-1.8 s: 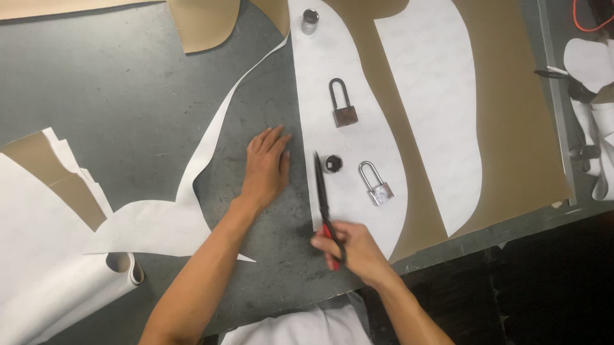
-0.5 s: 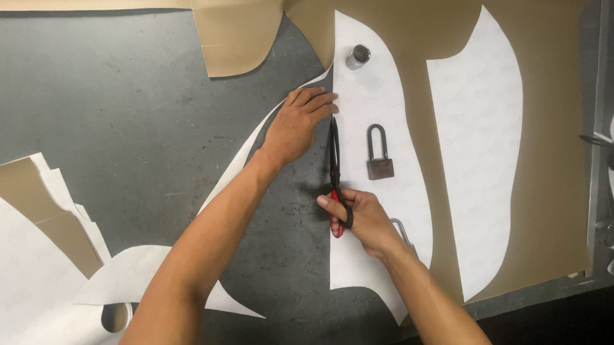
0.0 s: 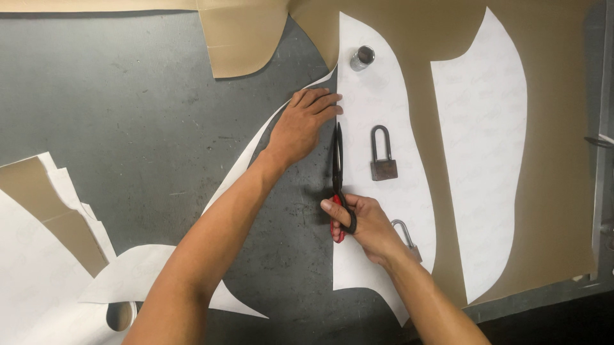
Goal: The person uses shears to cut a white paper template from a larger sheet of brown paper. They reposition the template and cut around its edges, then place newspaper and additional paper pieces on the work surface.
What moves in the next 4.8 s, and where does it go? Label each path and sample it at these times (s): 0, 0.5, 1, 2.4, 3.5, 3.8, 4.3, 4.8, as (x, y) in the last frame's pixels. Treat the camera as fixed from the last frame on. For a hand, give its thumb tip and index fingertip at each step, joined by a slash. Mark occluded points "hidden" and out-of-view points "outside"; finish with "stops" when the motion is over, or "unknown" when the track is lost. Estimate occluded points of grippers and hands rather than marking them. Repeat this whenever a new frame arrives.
red and black shears: (338, 187) (340, 179) (337, 176) (334, 157) (329, 135) (329, 123) (357, 154) outside
left hand: (314, 120)/(337, 111) (310, 120)/(335, 111) (308, 121)/(335, 104) (299, 114)/(309, 75) (295, 115)/(304, 79) (296, 115)/(303, 78) (298, 122)/(309, 96) (354, 249)/(362, 231)
right hand: (323, 203)/(329, 214) (325, 197)/(335, 207) (322, 194)/(329, 203) (316, 176)/(326, 185) (311, 155)/(321, 162) (312, 142)/(322, 151) (339, 179)/(346, 181) outside

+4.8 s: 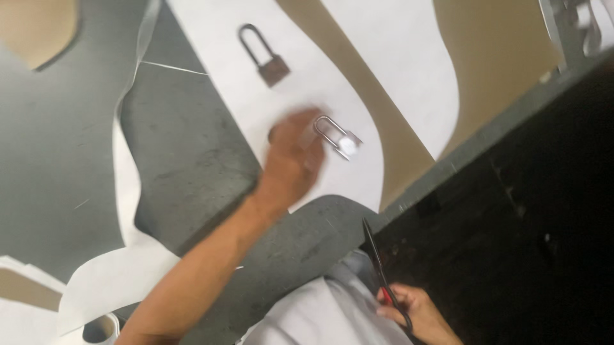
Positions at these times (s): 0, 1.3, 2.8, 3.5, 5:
red and black shears: (386, 286) (374, 257) (383, 218) (394, 184) (396, 119)
left hand: (317, 145)/(317, 122) (374, 198)/(380, 182) (377, 205)/(379, 177) (379, 196)/(374, 192) (376, 185)/(372, 181)
right hand: (373, 306)/(376, 295) (357, 287)/(363, 281) (369, 249)/(378, 244) (385, 220)/(395, 211) (393, 152)/(399, 144)

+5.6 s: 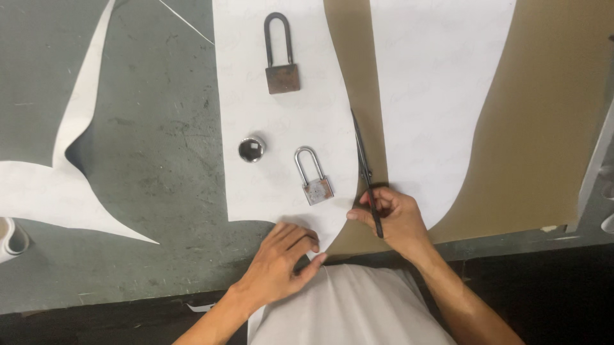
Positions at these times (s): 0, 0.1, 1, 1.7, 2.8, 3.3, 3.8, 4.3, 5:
red and black shears: (367, 175) (365, 173) (354, 121) (328, 70) outside outside outside outside outside
left hand: (322, 258)/(313, 251) (329, 256)/(322, 245) (302, 40)/(307, 10) (300, 31)/outside (282, 20)/outside (284, 16)/outside (283, 13)/outside (281, 11)/outside (275, 9)/outside
right hand: (349, 217)/(362, 210) (348, 210)/(359, 203) (336, 172)/(351, 166) (313, 132)/(327, 128) (292, 66)/(306, 70) (301, 27)/(317, 30) outside outside outside

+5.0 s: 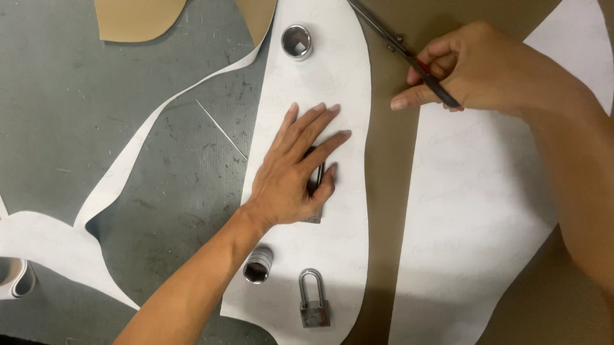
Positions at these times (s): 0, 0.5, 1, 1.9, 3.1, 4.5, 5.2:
red and black shears: (399, 46) (388, 22) outside (555, 244) outside stops
rusty brown padlock: (316, 188) (316, 188) (316, 188) (316, 188) (266, 236) (244, 241) (244, 241)
silver padlock: (313, 301) (313, 301) (313, 301) (313, 301) (375, 306) (277, 270) (277, 270)
white paper template with rounded tapering tip: (307, 182) (307, 182) (307, 182) (307, 182) (307, 182) (379, 177) (370, 253)
left hand: (331, 170)/(349, 136) (327, 169)/(345, 133) (326, 164)/(343, 128) (355, 152)/(372, 107) (252, 248)/(248, 235) (345, 298)/(318, 265) outside
right hand: (396, 114)/(425, 95) (395, 88)/(424, 65) (382, 66)/(414, 37) (520, 289)/(541, 276) (348, 331)/(386, 303) (407, 342)/(436, 310) outside/(464, 343)

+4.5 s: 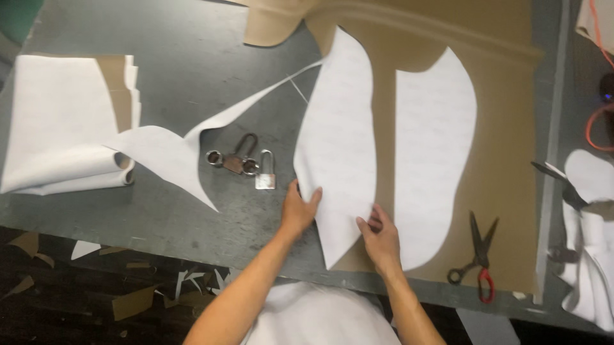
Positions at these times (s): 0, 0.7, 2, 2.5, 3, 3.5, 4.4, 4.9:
white paper template with rounded tapering tip: (338, 149) (338, 161) outside outside hidden hidden hidden hidden
white paper template with concave notched end: (434, 153) (434, 153) (434, 153) (434, 153) (431, 167) (435, 170) (443, 174) (449, 176)
left hand: (320, 191)/(300, 179) (354, 160)/(353, 153) (378, 198)/(378, 193) (403, 226)/(403, 212) (420, 191)/(424, 162) (413, 185)/(414, 157) stops
right hand: (359, 219)/(375, 204) (395, 236)/(392, 224) outside outside (437, 262)/(456, 235) (426, 260)/(445, 233) stops

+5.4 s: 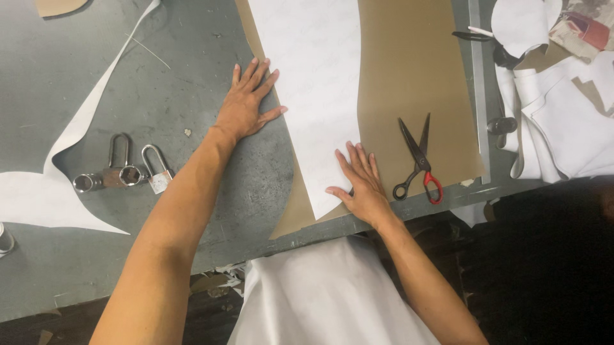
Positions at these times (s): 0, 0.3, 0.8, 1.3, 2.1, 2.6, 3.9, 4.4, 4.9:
red and black shears: (420, 162) (420, 162) (405, 159) (393, 176) (392, 169) (380, 182) stops
rusty brown padlock: (116, 163) (116, 163) (116, 163) (116, 163) (93, 148) (77, 139) (258, 72) stops
silver padlock: (157, 171) (157, 171) (157, 171) (157, 171) (157, 171) (157, 171) (157, 171) (157, 171) (96, 172)
chrome socket: (132, 175) (132, 175) (132, 175) (85, 171) (93, 140) (65, 121) outside stops
white paper template with concave notched end: (314, 75) (291, 73) stops
left hand: (286, 112)/(276, 73) (287, 125)/(277, 91) (136, 158)/(95, 141) (118, 182)/(92, 157) (100, 157)/(76, 139) (64, 125)/(58, 126) outside (295, 134)/(300, 107) (128, 171)/(87, 150)
right hand: (327, 192)/(338, 151) (326, 190)/(336, 151) (400, 158)/(422, 142) (386, 181)/(400, 162) (395, 172)/(400, 152) (401, 168)/(402, 147) (403, 170)/(407, 150) (381, 182)/(387, 163) (357, 205)/(372, 181)

